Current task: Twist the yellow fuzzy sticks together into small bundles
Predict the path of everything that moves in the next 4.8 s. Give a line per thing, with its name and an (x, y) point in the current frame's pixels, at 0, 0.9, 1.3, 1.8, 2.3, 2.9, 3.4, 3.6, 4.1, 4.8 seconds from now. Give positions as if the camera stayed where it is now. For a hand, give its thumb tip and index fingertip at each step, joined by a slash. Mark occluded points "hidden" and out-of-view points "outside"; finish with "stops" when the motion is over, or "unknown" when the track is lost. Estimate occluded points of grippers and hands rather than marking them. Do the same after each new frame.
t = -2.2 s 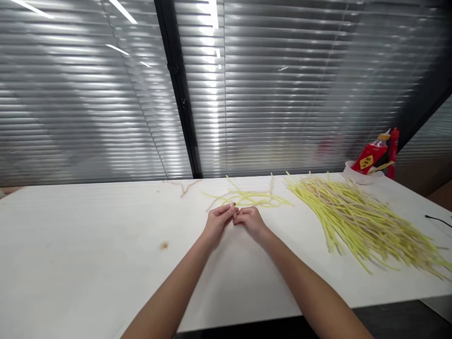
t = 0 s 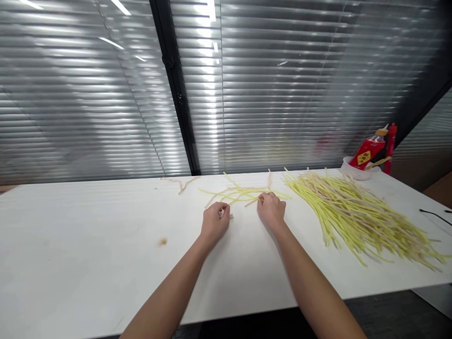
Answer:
beige fuzzy stick: (257, 199) (236, 205) (234, 202) (231, 197) (230, 195) (229, 191) (231, 195) (224, 199) stops
left hand: (230, 209)/(231, 210) (231, 209)/(235, 208) (221, 201)/(224, 199) (208, 194)/(209, 191) (203, 193)/(203, 190) (201, 191)/(200, 191) (222, 197)/(221, 192) (229, 201)/(231, 202) (227, 200)/(226, 202) (228, 201)/(227, 199)
right hand: (262, 201)/(260, 199) (240, 205)/(240, 206) (247, 204)/(247, 204) (255, 199)/(253, 199) (257, 196)/(256, 197) (257, 191)/(255, 194) (243, 197)/(241, 200) (234, 204)/(232, 206) (232, 207)/(230, 205) (232, 207)/(232, 208)

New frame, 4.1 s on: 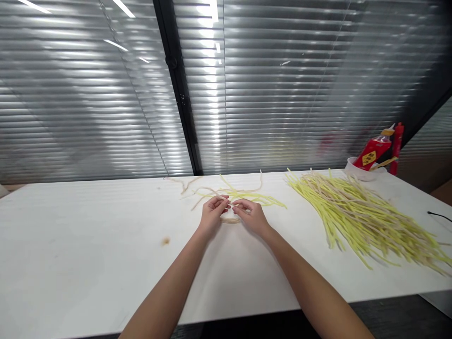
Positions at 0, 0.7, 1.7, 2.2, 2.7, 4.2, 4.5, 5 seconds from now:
beige fuzzy stick: (226, 199) (227, 199) (220, 199) (224, 199) (234, 196) (239, 203) stops
left hand: (229, 200)/(229, 202) (230, 201)/(229, 199) (197, 189)/(202, 189) (201, 189)/(202, 191) (210, 192)/(209, 194) (230, 200)/(229, 201) (232, 203)/(231, 202) (237, 208)/(237, 205)
right hand: (234, 208)/(233, 205) (235, 207)/(235, 208) (242, 207)/(240, 209) (246, 204)/(244, 205) (257, 196)/(256, 198) (250, 194)/(250, 193) (239, 199)/(238, 201) (239, 201)/(239, 200)

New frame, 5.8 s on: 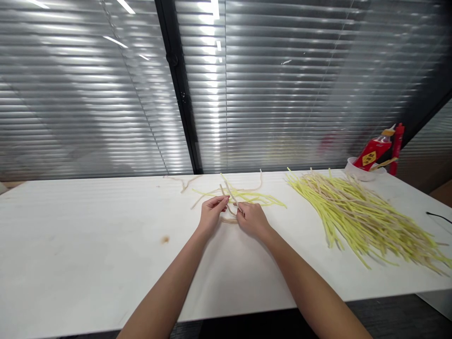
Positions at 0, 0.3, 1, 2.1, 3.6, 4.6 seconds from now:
beige fuzzy stick: (232, 205) (231, 203) (229, 203) (221, 202) stops
left hand: (229, 199)/(230, 197) (228, 199)/(229, 198) (229, 198)/(231, 197) (218, 194)/(218, 194) stops
right hand: (240, 212)/(236, 213) (240, 213)/(235, 214) (239, 215)/(236, 216) (226, 217)/(228, 203) (232, 209)/(232, 213) (233, 211)/(230, 215)

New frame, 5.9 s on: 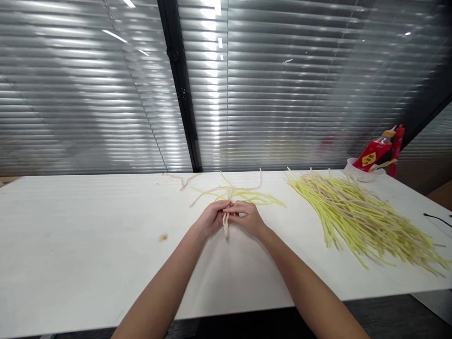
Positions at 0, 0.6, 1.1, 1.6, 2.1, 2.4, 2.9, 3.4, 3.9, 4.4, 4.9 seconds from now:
beige fuzzy stick: (227, 216) (237, 199) (237, 193) (230, 195) (228, 197) (229, 199) (228, 202) (227, 202) (227, 204) (228, 204) (225, 204)
left hand: (231, 202)/(233, 205) (232, 198)/(232, 200) (234, 201)/(234, 201) (228, 196)/(229, 199) (229, 198)/(230, 204) (229, 199)/(230, 207) (230, 200)/(228, 205) (225, 195)/(222, 201) (225, 196)/(223, 203) (227, 197)/(225, 202) (224, 196)/(219, 202)
right hand: (227, 216)/(223, 211) (238, 198)/(237, 195) (239, 198)/(234, 192) (240, 202)/(232, 190) (236, 205)/(227, 195) (234, 205)/(225, 200) (231, 207)/(224, 212) (230, 206)/(228, 202) (232, 206)/(226, 207) (233, 206)/(229, 208) (229, 208)/(225, 210)

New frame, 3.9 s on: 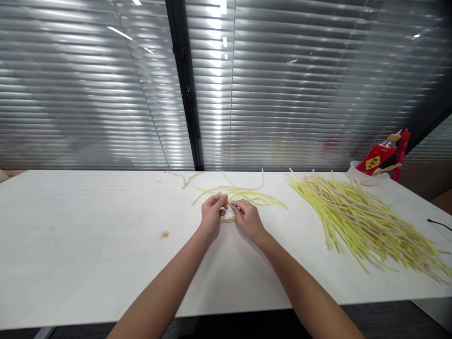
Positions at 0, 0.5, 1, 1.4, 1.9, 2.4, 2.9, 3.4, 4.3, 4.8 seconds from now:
beige fuzzy stick: (229, 203) (230, 204) (226, 203) (228, 206) (227, 205) (231, 205) (231, 203) (230, 202) (228, 203) (232, 217)
left hand: (227, 195)/(224, 202) (229, 196)/(227, 202) (226, 195)/(221, 201) (229, 197)/(222, 204) (228, 196)/(221, 204) (232, 200)/(227, 207) (232, 199)/(227, 207) (231, 198)/(225, 208) (230, 196)/(225, 206) (218, 188)/(222, 189)
right hand: (234, 206)/(228, 206) (235, 205)/(230, 208) (230, 208)/(226, 210) (230, 210)/(226, 212) (230, 209)/(228, 209) (232, 208)/(229, 213) (233, 207)/(230, 202) (236, 207)/(230, 205) (232, 208)/(228, 205) (246, 197)/(241, 192)

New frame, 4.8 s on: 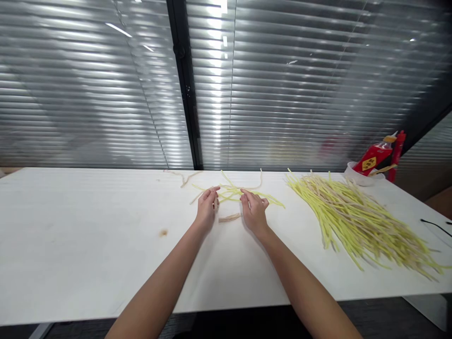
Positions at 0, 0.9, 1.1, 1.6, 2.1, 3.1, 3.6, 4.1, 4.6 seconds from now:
beige fuzzy stick: (230, 219) (235, 217) (234, 212) (226, 206) (166, 209) outside stops
beige fuzzy stick: (230, 216) (235, 213) (234, 208) (227, 203) (173, 204) outside stops
yellow fuzzy stick: (233, 198) (233, 198) (233, 198) (233, 198) (233, 198) (232, 201) (231, 196) (232, 188) (233, 174)
left hand: (216, 187)/(220, 188) (231, 221)/(239, 209) (231, 212)/(237, 207) (218, 215)/(229, 204) (89, 211)/(107, 200) (225, 205)/(227, 202) (222, 201)/(223, 198) (209, 192)/(210, 191) (225, 195)/(225, 196)
right hand: (244, 196)/(240, 191) (253, 192)/(245, 191) (254, 192)/(248, 191) (255, 193)/(249, 193) (249, 195)/(246, 195) (239, 200)/(237, 202) (241, 196)/(240, 197) (255, 188)/(254, 189) (244, 194)/(240, 196)

